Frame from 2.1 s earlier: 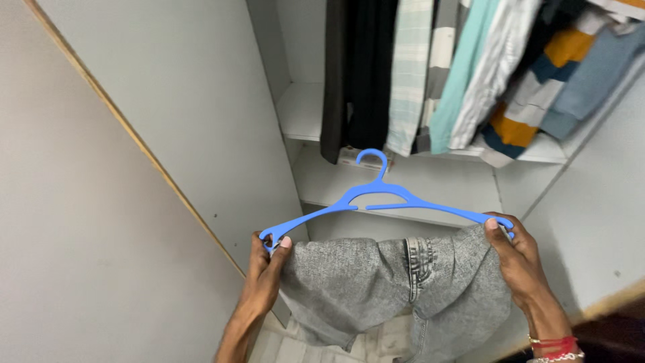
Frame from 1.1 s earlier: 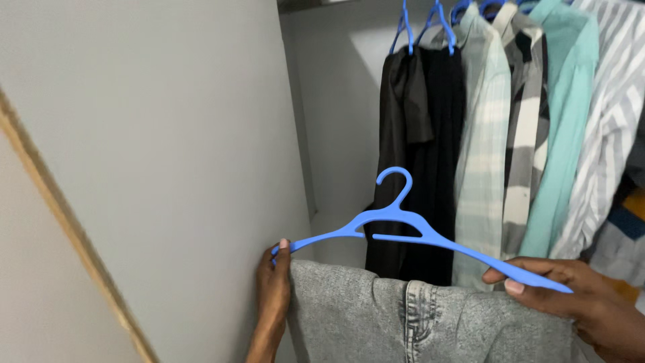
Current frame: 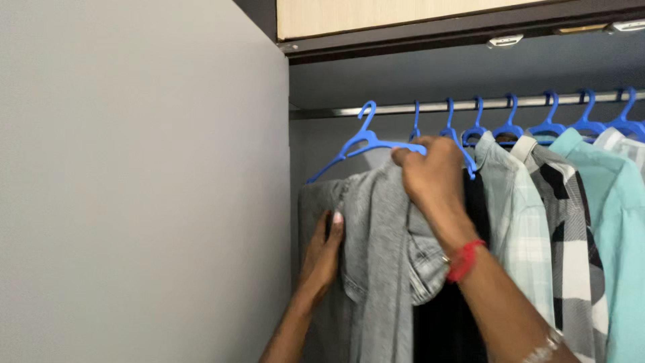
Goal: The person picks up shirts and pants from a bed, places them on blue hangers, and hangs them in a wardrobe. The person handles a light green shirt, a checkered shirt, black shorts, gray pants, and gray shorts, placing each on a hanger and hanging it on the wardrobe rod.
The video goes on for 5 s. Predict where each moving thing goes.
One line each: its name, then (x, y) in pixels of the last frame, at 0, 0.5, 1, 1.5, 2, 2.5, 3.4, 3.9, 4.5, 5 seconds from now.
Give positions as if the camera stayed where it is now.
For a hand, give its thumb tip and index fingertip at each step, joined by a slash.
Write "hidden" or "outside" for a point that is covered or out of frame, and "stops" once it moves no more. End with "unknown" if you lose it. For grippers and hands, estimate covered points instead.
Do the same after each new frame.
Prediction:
gray jeans on a blue hanger: (373, 252) (368, 193) (364, 178) (346, 170) (346, 149) (347, 146) (359, 172) (366, 177) (370, 178) (370, 182)
left hand: (337, 217)/(325, 209) (347, 136)/(358, 136) (359, 128)/(368, 134) (346, 158)/(356, 167) (328, 214)/(333, 215) (351, 210)/(355, 209) (354, 205)/(353, 203) (353, 213)/(350, 212) (371, 180)/(356, 161) (375, 212)/(373, 210)
right hand: (397, 149)/(410, 143) (377, 98)/(383, 102) (370, 97)/(376, 100) (341, 161)/(375, 122) (357, 173)/(383, 138) (351, 178)/(378, 149) (368, 197)/(389, 173) (379, 180)/(394, 161) (383, 170)/(390, 150) (386, 183)/(390, 178)

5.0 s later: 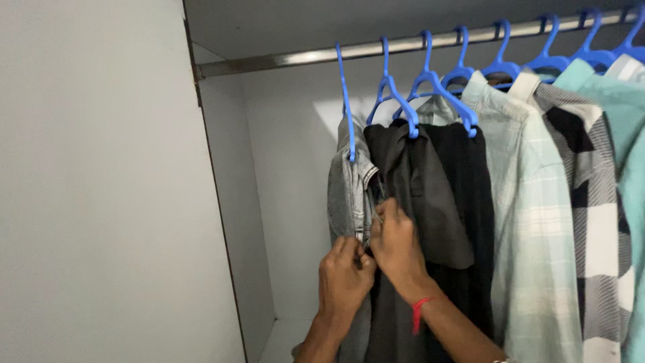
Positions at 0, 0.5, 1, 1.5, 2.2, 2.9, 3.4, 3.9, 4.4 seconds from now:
gray jeans on a blue hanger: (350, 212) (355, 330) (355, 330) (355, 330) (355, 330) (355, 330) hidden hidden hidden
left hand: (363, 258)/(359, 257) (389, 289)/(377, 294) (349, 343)/(352, 354) outside outside unknown
right hand: (376, 217)/(381, 208) (395, 248)/(395, 241) (466, 298)/(452, 309) outside outside unknown

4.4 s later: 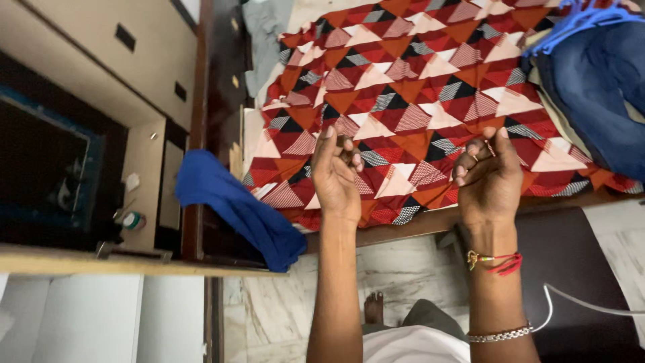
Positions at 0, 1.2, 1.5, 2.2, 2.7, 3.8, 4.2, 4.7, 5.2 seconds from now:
blue jeans on a blue hanger: (600, 86) (600, 86) (600, 86) (604, 14) (604, 54) (567, 87) (528, 95) (510, 95) (493, 87)
left hand: (327, 134)/(335, 134) (527, 49)/(525, 53) (532, 59)/(528, 61) (517, 77)/(512, 81) (514, 78)/(511, 87) (498, 99)/(488, 92) (477, 98)/(460, 96) (455, 130)/(447, 124) (419, 114)/(417, 103)
right hand: (508, 131)/(487, 133) (615, 79)/(599, 86) (580, 91)/(578, 96) (557, 76)/(568, 74) (556, 87)/(560, 90) (588, 122)/(604, 111) (559, 112)/(555, 98) (518, 93)/(516, 82) (517, 78)/(502, 70)

